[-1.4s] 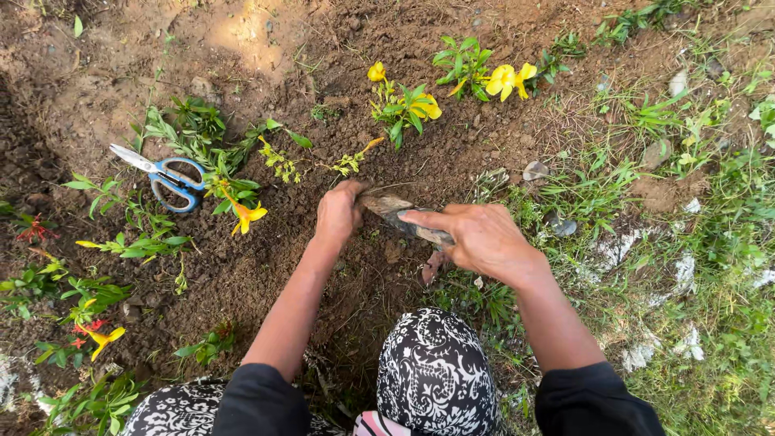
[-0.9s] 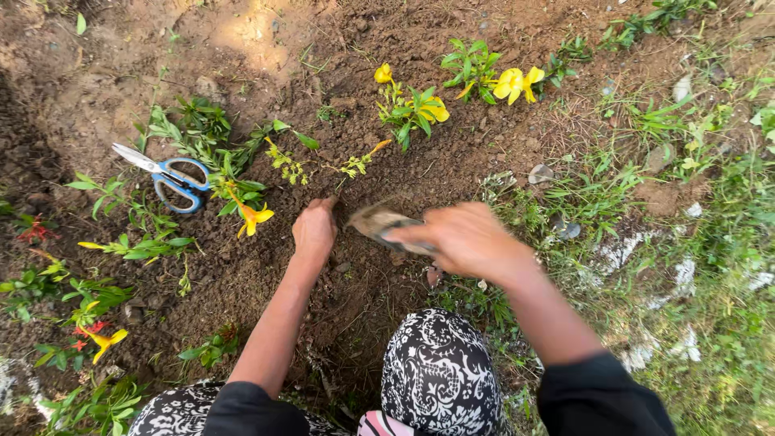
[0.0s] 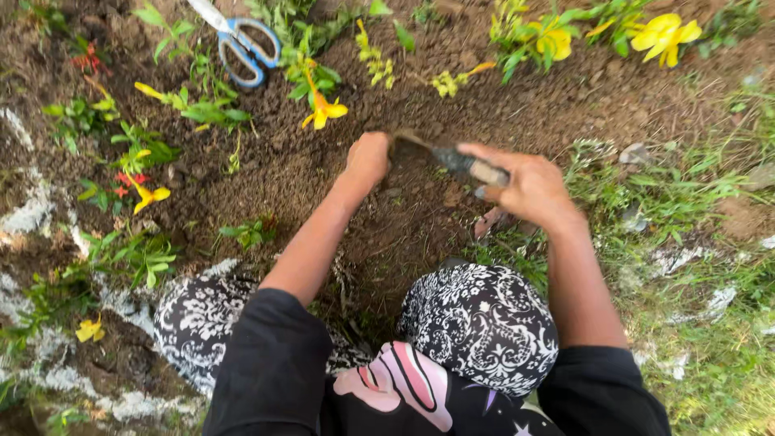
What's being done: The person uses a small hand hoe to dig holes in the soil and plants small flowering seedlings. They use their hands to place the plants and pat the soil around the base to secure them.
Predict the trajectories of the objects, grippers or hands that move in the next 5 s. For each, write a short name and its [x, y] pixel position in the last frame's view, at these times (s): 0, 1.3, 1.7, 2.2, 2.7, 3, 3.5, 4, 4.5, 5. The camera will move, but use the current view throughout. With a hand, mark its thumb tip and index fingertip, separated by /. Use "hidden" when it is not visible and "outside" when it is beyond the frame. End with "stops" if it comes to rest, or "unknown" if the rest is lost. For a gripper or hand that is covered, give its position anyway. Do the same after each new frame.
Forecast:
wooden-handled digging blade with black wrap: [454, 161] [433, 179] [445, 187] [428, 195] [466, 178] [425, 192] [438, 182] [429, 189] [461, 171] [442, 175]
left hand: [379, 154]/[389, 148] [329, 161]/[340, 156] [356, 196]/[367, 180] [359, 202]/[358, 188] [351, 203]/[354, 197] [356, 209]/[353, 201] [338, 191]/[343, 178] [351, 208]/[354, 186] [345, 195]/[346, 188] [358, 199]/[358, 188]
right hand: [482, 196]/[464, 144] [481, 178]/[459, 151] [488, 190]/[473, 170] [451, 188]/[436, 169] [513, 189]/[490, 159] [446, 188]/[431, 168] [497, 199]/[470, 165] [466, 182]/[450, 164] [509, 182]/[483, 148] [472, 170]/[456, 153]

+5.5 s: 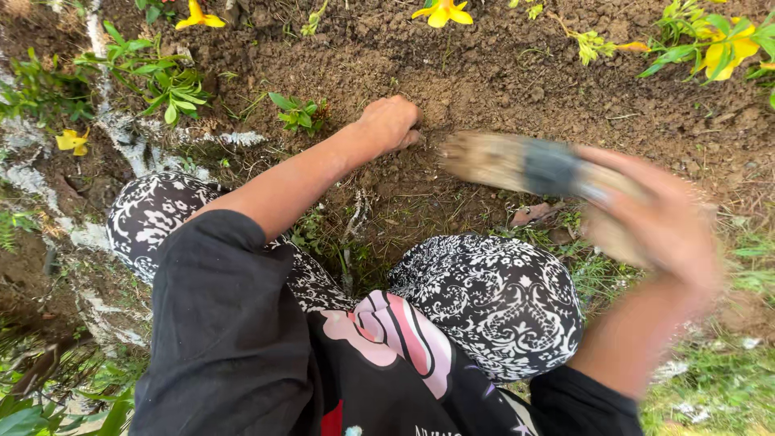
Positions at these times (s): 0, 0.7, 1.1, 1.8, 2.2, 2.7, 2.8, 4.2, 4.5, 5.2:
wooden-handled digging blade with black wrap: [549, 168] [512, 156] [588, 168] [551, 165] [514, 155] [586, 169] [594, 176] [513, 161] [577, 180] [511, 156]
left hand: [415, 142]/[406, 128] [406, 146]/[404, 135] [400, 118]/[409, 116] [405, 129]/[410, 122] [404, 133]/[405, 125] [406, 122]/[403, 116] [407, 124]/[403, 117] [397, 120]/[403, 105] [409, 135]/[405, 116] [402, 134]/[413, 106]
right hand: [570, 181]/[563, 139] [555, 161]/[542, 142] [620, 193]/[613, 134] [603, 199]/[603, 160] [544, 173]/[544, 142] [624, 201]/[626, 153] [614, 198]/[618, 144] [560, 183]/[555, 156] [595, 192]/[595, 145] [552, 165]/[542, 144]

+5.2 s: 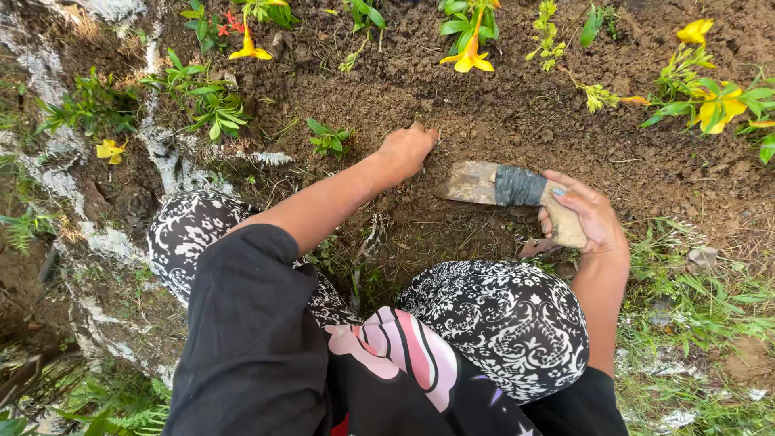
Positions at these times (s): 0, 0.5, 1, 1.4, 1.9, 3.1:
wooden-handled digging blade with black wrap: [518, 187] [503, 192] [536, 201] [508, 202] [517, 187] [520, 195]
left hand: [415, 161]/[427, 137] [413, 152]/[418, 148] [418, 152]/[419, 146] [415, 144]/[419, 142] [415, 96]/[428, 93] [434, 2]/outside
right hand: [557, 196]/[548, 176] [553, 211]/[545, 177] [586, 229]/[580, 195] [538, 210]/[529, 185] [568, 207]/[562, 173] [561, 213]/[554, 186]

